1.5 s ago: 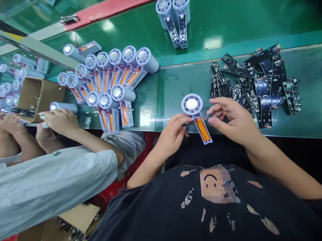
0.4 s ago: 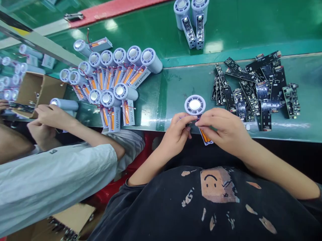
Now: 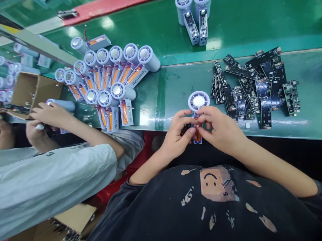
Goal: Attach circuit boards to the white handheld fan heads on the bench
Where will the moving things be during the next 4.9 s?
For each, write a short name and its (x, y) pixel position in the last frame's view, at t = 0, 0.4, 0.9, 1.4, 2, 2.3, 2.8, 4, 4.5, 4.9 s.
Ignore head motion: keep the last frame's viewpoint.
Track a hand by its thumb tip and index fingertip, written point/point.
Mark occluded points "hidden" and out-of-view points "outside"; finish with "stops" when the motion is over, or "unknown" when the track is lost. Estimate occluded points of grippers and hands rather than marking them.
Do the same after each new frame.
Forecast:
left hand: (194, 129)/(197, 124) (191, 124)/(191, 127) (191, 124)/(189, 117) (192, 125)/(192, 126) (194, 123)/(192, 116) (195, 122)/(192, 117) (195, 124)/(195, 119) (202, 126)/(198, 125) (196, 126)/(196, 126) (194, 121)/(195, 124)
right hand: (200, 126)/(193, 117) (196, 125)/(193, 126) (197, 120)/(195, 124) (195, 123)/(195, 127) (197, 118)/(198, 123) (197, 118)/(199, 124) (196, 119)/(199, 124) (201, 126)/(203, 114) (200, 124)/(199, 128) (200, 122)/(196, 122)

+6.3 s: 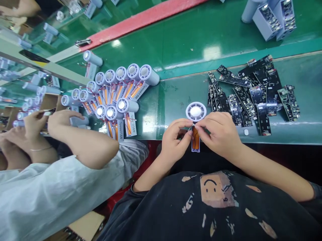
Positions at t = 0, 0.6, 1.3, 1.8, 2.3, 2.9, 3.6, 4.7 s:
black circuit board: (187, 130) (185, 125) (185, 127) (187, 127) (189, 130) (191, 131) (213, 142) (208, 139)
left hand: (191, 131)/(192, 126) (188, 127)/(185, 122) (190, 128)/(187, 123) (192, 129)/(189, 124) (194, 132)/(193, 128) (192, 134)/(195, 128) (198, 138)/(206, 122) (190, 128)/(195, 124)
right hand: (197, 125)/(197, 130) (197, 134)/(196, 137) (199, 133)/(198, 137) (197, 129)/(196, 132) (198, 127)/(199, 129) (200, 125)/(204, 119) (209, 138)/(201, 141) (198, 136)/(198, 136)

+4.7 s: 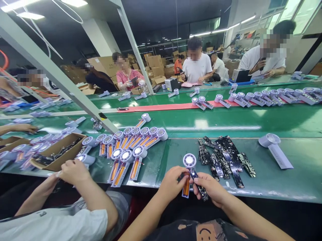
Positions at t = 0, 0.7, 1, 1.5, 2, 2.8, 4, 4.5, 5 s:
black circuit board: (198, 184) (198, 181) (199, 181) (200, 180) (200, 179) (199, 178) (201, 175) (200, 173) (199, 176)
left hand: (186, 176)/(189, 173) (187, 171)/(189, 173) (187, 172)/(188, 168) (189, 171)/(188, 173) (187, 170)/(187, 173) (186, 168)/(195, 153) (183, 174)/(186, 153) (189, 176)/(185, 158) (189, 176)/(185, 160)
right hand: (192, 178)/(191, 183) (193, 177)/(192, 182) (194, 176)/(193, 181) (195, 173)/(194, 179) (194, 173)/(194, 178) (193, 173)/(193, 177) (194, 175)/(195, 172) (197, 175)/(195, 168) (197, 177)/(194, 171)

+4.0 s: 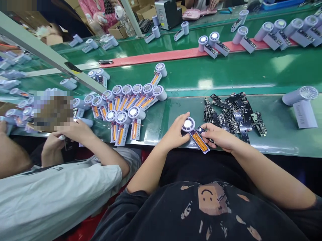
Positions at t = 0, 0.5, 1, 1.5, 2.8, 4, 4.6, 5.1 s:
white handheld fan with orange battery: (194, 133) (193, 129) (192, 129) (192, 128) (199, 132) (195, 132) (196, 130) (202, 128)
black circuit board: (206, 135) (205, 132) (202, 133) (200, 133) (206, 137) (203, 133) (204, 131) (213, 130)
left hand: (187, 134)/(191, 113) (193, 135)/(189, 119) (193, 135)/(190, 120) (193, 136)/(190, 120) (195, 133)/(198, 133) (194, 135)/(198, 126) (196, 136)/(198, 127) (192, 135)/(188, 113)
right hand: (199, 134)/(200, 132) (202, 135)/(201, 128) (202, 136)/(199, 131) (202, 137)/(199, 133) (204, 139)/(200, 134) (202, 135)/(199, 131) (202, 136)/(199, 125) (210, 134)/(210, 130)

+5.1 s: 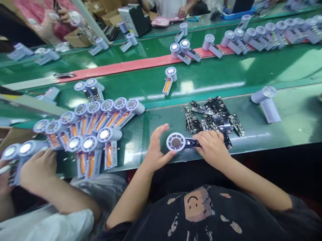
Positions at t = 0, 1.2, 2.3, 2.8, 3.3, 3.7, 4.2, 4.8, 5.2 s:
white handheld fan with orange battery: (183, 142) (272, 94) (271, 95) (271, 95) (271, 95) (271, 95) (271, 95) hidden hidden
black circuit board: (194, 143) (279, 100) (278, 103) (278, 103) (278, 103) (278, 103) hidden hidden hidden
white handheld fan with orange battery: (170, 80) (168, 113) (177, 134) (175, 136) (173, 137) (173, 137) (173, 137) (170, 141) (170, 140)
black circuit board: hidden hidden (216, 122) (199, 146) (191, 151) (175, 163) (170, 143) (156, 147) (159, 146)
left hand: (175, 150)/(166, 127) (157, 125)/(158, 128) (170, 142)/(171, 138) (170, 137)/(171, 141) (167, 140)/(166, 150) (173, 165)/(176, 156) (171, 140)/(175, 138) (167, 138)/(162, 148) (168, 141)/(167, 144)
right hand: (194, 143)/(194, 139) (269, 103)/(286, 96) (221, 128)/(215, 120) (208, 148)/(203, 144) (197, 153)/(195, 149) (188, 166)/(186, 169) (181, 142)/(174, 138) (168, 143)/(165, 141) (171, 141)/(168, 143)

